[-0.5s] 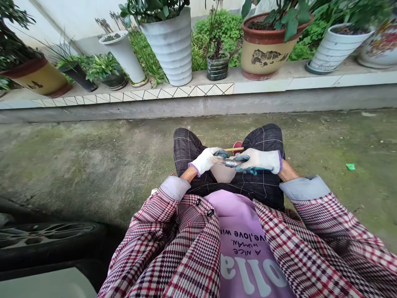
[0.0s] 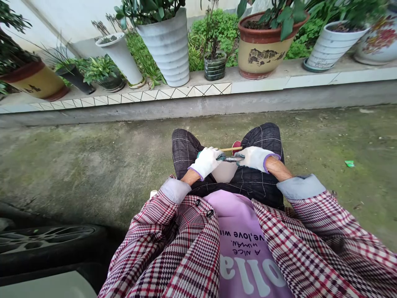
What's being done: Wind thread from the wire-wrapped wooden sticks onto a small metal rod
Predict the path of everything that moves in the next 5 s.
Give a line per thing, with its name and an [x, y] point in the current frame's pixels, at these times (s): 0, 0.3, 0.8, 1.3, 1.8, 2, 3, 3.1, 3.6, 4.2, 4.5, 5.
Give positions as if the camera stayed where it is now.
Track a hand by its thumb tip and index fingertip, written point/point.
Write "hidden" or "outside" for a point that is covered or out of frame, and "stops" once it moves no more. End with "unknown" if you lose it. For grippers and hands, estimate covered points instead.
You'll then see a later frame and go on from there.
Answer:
wire-wrapped wooden stick: [232, 160] [232, 157] [232, 153] [232, 155] [228, 148] [229, 148] [233, 156] [234, 157] [235, 145] [230, 170] [232, 167] [234, 160]
left hand: [222, 159]/[222, 158] [223, 156]/[225, 155] [225, 154]/[228, 144] [225, 153]/[225, 147] [224, 148]/[222, 144] [224, 148]/[221, 146] [222, 164]/[222, 166] [221, 161]/[224, 162] [222, 156]/[225, 155] [221, 162]/[221, 164] stops

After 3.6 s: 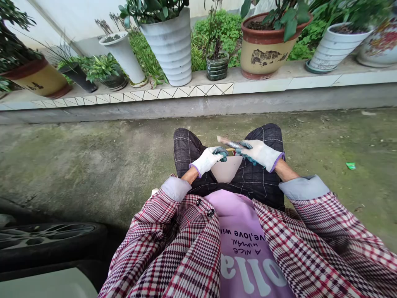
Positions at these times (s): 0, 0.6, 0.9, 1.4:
wire-wrapped wooden stick: [237, 145] [232, 170] [234, 167] [236, 160]
left hand: [224, 156]/[227, 155] [223, 162]/[223, 164] stops
right hand: [236, 150]/[239, 153] [237, 175]/[237, 175] [238, 172]/[240, 173] [236, 162]/[237, 161]

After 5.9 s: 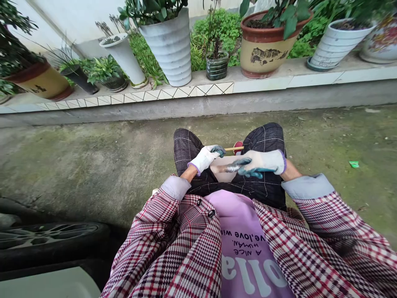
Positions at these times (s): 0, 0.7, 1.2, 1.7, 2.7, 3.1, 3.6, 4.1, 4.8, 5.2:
wire-wrapped wooden stick: [233, 168] [243, 142] [234, 164] hidden [234, 164] [238, 145] [231, 164] [237, 147] [232, 166] [238, 156]
right hand: [238, 172]/[237, 170] [243, 148]/[245, 147] [238, 170]/[235, 168] unknown

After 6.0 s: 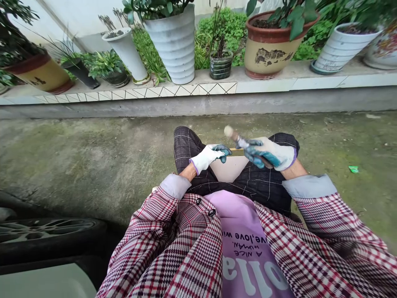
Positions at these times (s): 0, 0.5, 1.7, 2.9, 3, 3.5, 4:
wire-wrapped wooden stick: [244, 145] [237, 161] [240, 150] [234, 149] [236, 146] [238, 148] [240, 149]
left hand: [228, 154]/[228, 153] [224, 158]/[226, 160] [225, 155]/[227, 155] [229, 154]/[227, 150] [229, 151]/[227, 151] [227, 163]/[228, 164] [229, 159]/[231, 158]
right hand: [244, 151]/[239, 151] [241, 163]/[244, 161] [242, 156]/[244, 155] [235, 155]/[237, 154] [234, 152]/[238, 151] unknown

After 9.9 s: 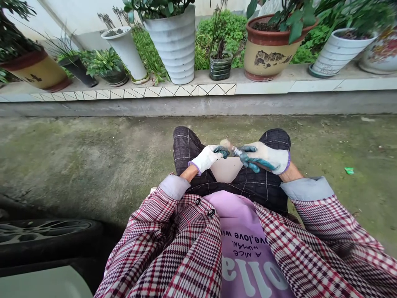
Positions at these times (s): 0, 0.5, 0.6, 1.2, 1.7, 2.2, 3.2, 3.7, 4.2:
wire-wrapped wooden stick: [239, 153] [239, 155] [241, 148] [234, 167] [238, 149] [239, 143] [238, 140] [240, 143] [241, 147]
left hand: [225, 155]/[227, 155] [225, 158]/[227, 158] [227, 157]/[230, 157] [226, 159]/[228, 158] [226, 155]/[229, 152] [233, 146]/[228, 145] [230, 149]/[231, 149] [225, 156]/[228, 156] [228, 154]/[232, 153]
right hand: [238, 158]/[239, 159] [240, 156]/[243, 155] [241, 153]/[244, 152] [236, 172]/[235, 170] [239, 155]/[241, 154] [237, 146]/[240, 150] [238, 146]/[243, 149] unknown

